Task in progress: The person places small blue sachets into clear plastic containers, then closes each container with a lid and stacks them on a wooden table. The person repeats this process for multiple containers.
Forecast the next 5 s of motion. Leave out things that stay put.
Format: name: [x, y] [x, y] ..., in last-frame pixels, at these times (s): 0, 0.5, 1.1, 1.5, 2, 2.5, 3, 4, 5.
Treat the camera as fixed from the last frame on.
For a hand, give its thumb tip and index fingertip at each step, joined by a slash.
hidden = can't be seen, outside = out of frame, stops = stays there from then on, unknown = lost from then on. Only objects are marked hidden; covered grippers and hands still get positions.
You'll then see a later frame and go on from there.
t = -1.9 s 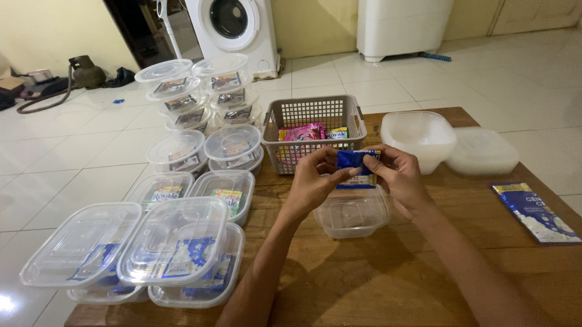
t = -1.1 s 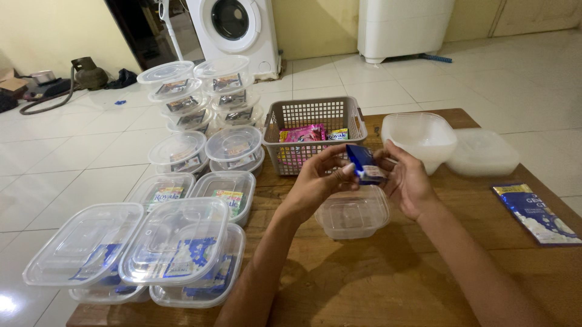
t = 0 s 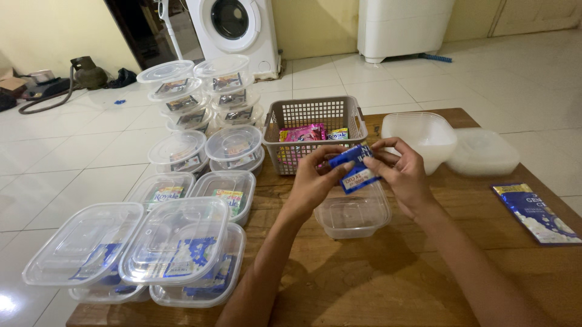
small blue sachet: [356, 168] [360, 159] [359, 181] [350, 173] [354, 171] [353, 170] [361, 168] [343, 159] [349, 207]
left hand: [350, 166]/[347, 152] [352, 170]/[344, 149] [357, 169]/[354, 167] [345, 159]/[341, 162] [340, 154]/[341, 161] [344, 156]/[341, 160] [353, 161]/[356, 157] [348, 160]/[343, 152] [333, 193]/[343, 187]
right hand: [369, 160]/[372, 148] [376, 156]/[375, 147] [364, 164]/[361, 158] [365, 164]/[362, 157] [371, 158]/[367, 153] [370, 159]/[374, 146] [353, 172]/[352, 152] [356, 179]/[353, 146] [360, 190]/[354, 184]

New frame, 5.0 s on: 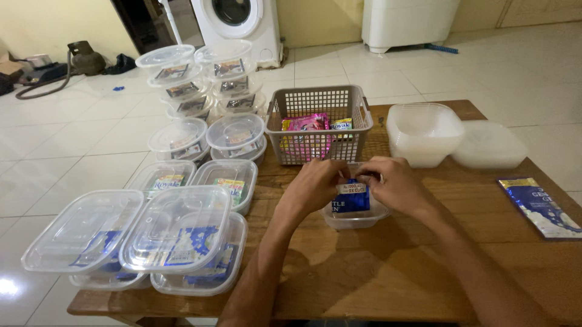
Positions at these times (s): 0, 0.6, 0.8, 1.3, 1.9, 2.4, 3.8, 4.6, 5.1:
clear square plastic lid: [488, 139] [488, 139] [488, 139] [488, 139] [488, 139] [488, 139] [492, 135] [486, 135] [502, 95]
left hand: [335, 183]/[345, 176] [343, 197]/[344, 186] [347, 202]/[344, 186] [344, 194]/[343, 188] [340, 213]/[353, 196] [341, 214]/[352, 195] [350, 183]/[347, 172] [346, 186]/[344, 174] [351, 178]/[351, 160]
right hand: [363, 180]/[357, 173] [363, 184]/[356, 177] [362, 184]/[356, 178] [357, 184]/[356, 176] [355, 186]/[352, 181] [353, 181]/[354, 177] [479, 154]/[519, 126] [461, 147]/[515, 130] [470, 116]/[536, 97]

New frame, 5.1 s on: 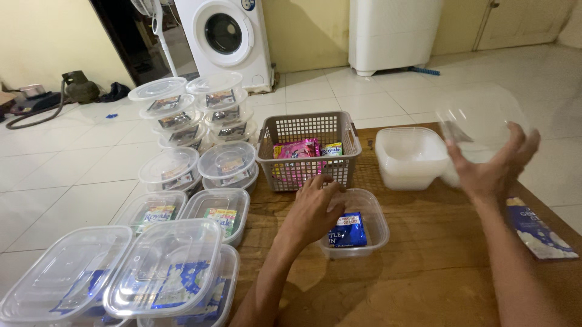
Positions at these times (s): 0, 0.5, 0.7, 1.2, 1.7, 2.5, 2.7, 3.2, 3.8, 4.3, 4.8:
clear square plastic lid: [482, 123] [350, 149] [348, 145] [346, 159] [348, 161] [362, 161] [359, 162] [358, 162] [338, 154] [344, 165] [348, 158]
left hand: [343, 207]/[342, 189] [324, 164]/[321, 156] [316, 163]/[306, 153] [309, 162]/[305, 152] [306, 160]/[309, 151] [325, 165]/[330, 166] [321, 162]/[325, 163] [320, 161]/[322, 169] [296, 156]/[307, 168] [298, 159]/[302, 185] [305, 157]/[317, 167]
right hand: [455, 143]/[513, 125] [350, 187]/[394, 136] [353, 190]/[391, 137] [389, 159]/[394, 140] [396, 158]/[384, 149] [395, 151]/[391, 151] [390, 153]/[388, 152] [380, 159]/[397, 137] [350, 194]/[362, 149] [367, 171]/[371, 158] [381, 163]/[380, 169]

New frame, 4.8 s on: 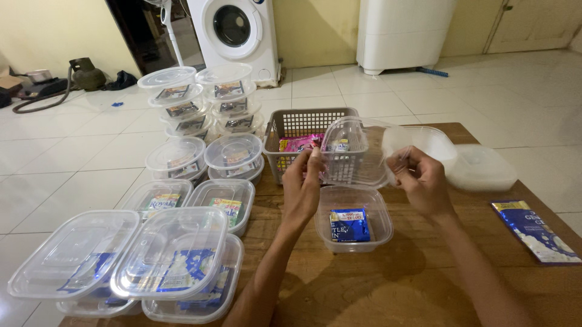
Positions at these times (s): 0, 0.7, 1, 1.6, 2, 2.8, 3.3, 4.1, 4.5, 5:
clear square plastic lid: [359, 153] [376, 156] [372, 157] [389, 161] [389, 165] [369, 150] [359, 148] [342, 151] [358, 152] [352, 158]
left hand: [316, 150]/[326, 161] [373, 187]/[361, 181] [377, 191]/[368, 174] [378, 196]/[377, 164] [342, 165]/[344, 154] [328, 158]/[330, 141] [326, 154]/[327, 150] [339, 161]/[315, 141] [339, 161]/[354, 155] [327, 154]/[336, 162]
right hand: [391, 160]/[390, 165] [383, 160]/[394, 140] [382, 167]/[381, 137] [394, 157]/[376, 146] [397, 155]/[382, 154] [405, 154]/[402, 140] [397, 153]/[392, 159] [365, 184]/[370, 179] [346, 202]/[348, 177] [406, 157]/[402, 135]

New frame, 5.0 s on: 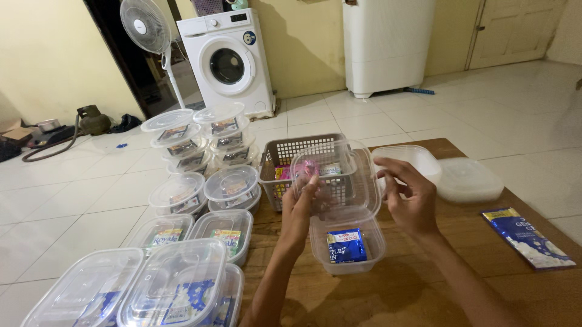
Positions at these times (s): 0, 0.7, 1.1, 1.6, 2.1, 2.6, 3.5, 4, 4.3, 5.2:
clear square plastic lid: [336, 182] [338, 183] [337, 183] [339, 182] [370, 185] [362, 177] [392, 189] [390, 191] [372, 191] [346, 180]
left hand: [313, 180]/[323, 186] [319, 183]/[298, 159] [318, 186]/[297, 161] [329, 190]/[307, 156] [371, 231]/[364, 184] [328, 187]/[322, 175] [395, 255]/[400, 208] [396, 252]/[398, 208] [382, 226]/[373, 194] [328, 194]/[307, 168]
right hand: [385, 177]/[378, 157] [371, 181]/[368, 169] [372, 180]/[369, 166] [372, 183]/[368, 160] [398, 184]/[361, 170] [389, 169]/[371, 165] [368, 183]/[351, 184] [366, 182]/[351, 181] [376, 176]/[369, 173] [379, 183]/[376, 169]

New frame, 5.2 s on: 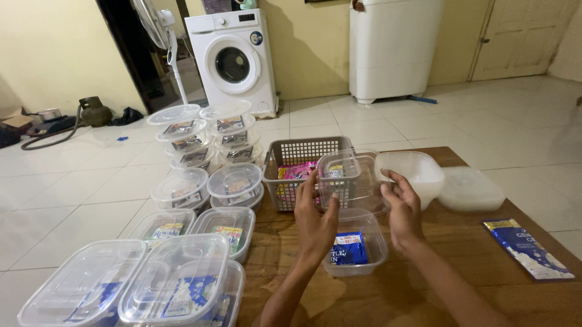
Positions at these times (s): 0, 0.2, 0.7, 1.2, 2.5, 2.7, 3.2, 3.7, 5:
clear square plastic lid: [353, 182] [349, 182] [348, 182] [348, 179] [338, 184] [335, 186] [331, 192] [335, 185] [339, 191]
left hand: [335, 194]/[315, 167] [332, 194]/[311, 167] [333, 196]/[309, 169] [335, 198]/[308, 171] [350, 197]/[308, 173] [355, 201]/[309, 172] [347, 195]/[338, 184] [331, 189]/[336, 178] [313, 184]/[322, 182]
right hand: [385, 186]/[383, 173] [381, 187]/[380, 170] [378, 187]/[379, 171] [375, 187]/[377, 169] [358, 202]/[359, 182] [352, 209]/[351, 189] [335, 232]/[335, 203] [339, 232]/[337, 202] [365, 201]/[368, 169]

